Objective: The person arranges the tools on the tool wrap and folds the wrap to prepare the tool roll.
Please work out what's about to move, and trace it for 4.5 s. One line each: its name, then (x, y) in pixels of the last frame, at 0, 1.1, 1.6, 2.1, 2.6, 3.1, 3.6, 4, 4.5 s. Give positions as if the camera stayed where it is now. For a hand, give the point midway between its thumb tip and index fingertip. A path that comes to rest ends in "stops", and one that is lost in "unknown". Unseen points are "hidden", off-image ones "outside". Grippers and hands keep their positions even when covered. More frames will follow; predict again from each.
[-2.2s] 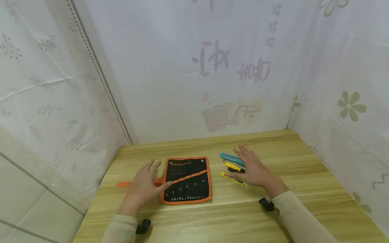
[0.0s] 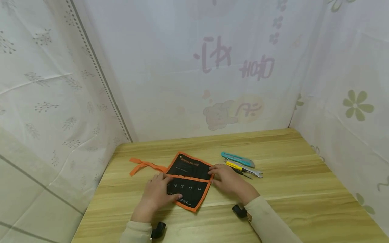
left hand: (172, 188) (174, 187) (174, 187) (176, 187) (187, 191) (192, 197) stops
right hand: (204, 179) (204, 181) (204, 186) (205, 183) (222, 166) (242, 159) (241, 162) (240, 163) (232, 162)

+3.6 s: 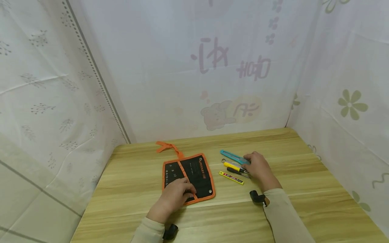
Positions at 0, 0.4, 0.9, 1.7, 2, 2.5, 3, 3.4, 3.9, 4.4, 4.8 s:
blue utility knife: (236, 158) (236, 158) (228, 156) (213, 176) (213, 182) (212, 186) (213, 186) (212, 187) (212, 188) (208, 190) (206, 191)
right hand: (239, 162) (238, 163) (230, 161) (219, 178) (219, 183) (217, 185) (216, 184) (213, 188) (212, 189) stops

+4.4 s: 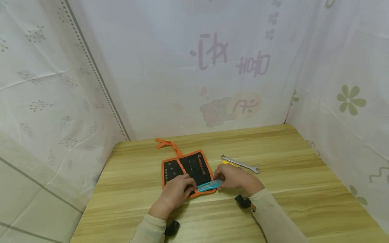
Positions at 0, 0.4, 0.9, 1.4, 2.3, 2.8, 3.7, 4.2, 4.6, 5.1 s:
blue utility knife: (208, 186) (206, 187) (204, 190) (203, 191) stops
left hand: (191, 191) (191, 191) (192, 191) (193, 192) (192, 191) (186, 185) (186, 185) (183, 187) stops
right hand: (211, 187) (211, 188) (202, 189) (199, 190) (222, 166) (236, 159) (240, 166) (241, 167) (239, 163) (235, 164)

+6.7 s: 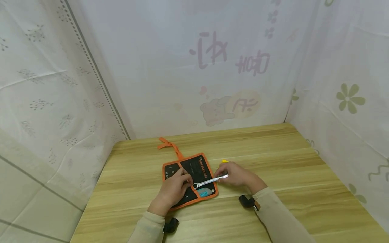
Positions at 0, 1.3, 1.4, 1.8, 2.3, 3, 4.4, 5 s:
silver wrench: (211, 180) (210, 180) (209, 181) (205, 183) (204, 183) (203, 185) (207, 187) (207, 187)
right hand: (211, 182) (216, 180) (216, 179) (212, 183) (209, 182) (202, 184) (215, 170) (224, 164)

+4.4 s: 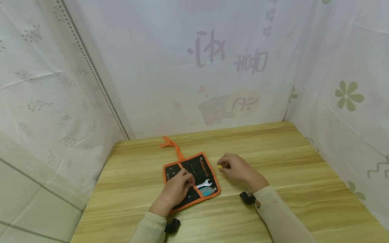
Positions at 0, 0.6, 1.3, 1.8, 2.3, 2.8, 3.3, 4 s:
black and orange tool wrap: (191, 181) (191, 181) (191, 181) (191, 182) (191, 182) (192, 183) (194, 185) (197, 186)
yellow-handled screwdriver: (226, 161) (226, 161) (232, 163) (232, 163) (233, 163) (232, 161) (222, 164) (213, 176)
right hand: (214, 169) (223, 163) (229, 165) (229, 165) (230, 166) (229, 164) (219, 166) (209, 177)

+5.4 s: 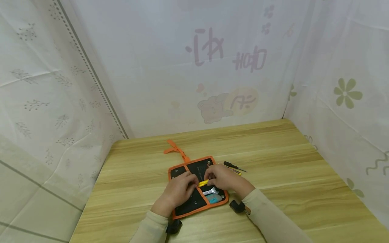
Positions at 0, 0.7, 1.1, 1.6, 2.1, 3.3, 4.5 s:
right hand: (201, 183) (210, 181) (216, 180) (209, 182) (205, 183) (204, 183) (211, 171)

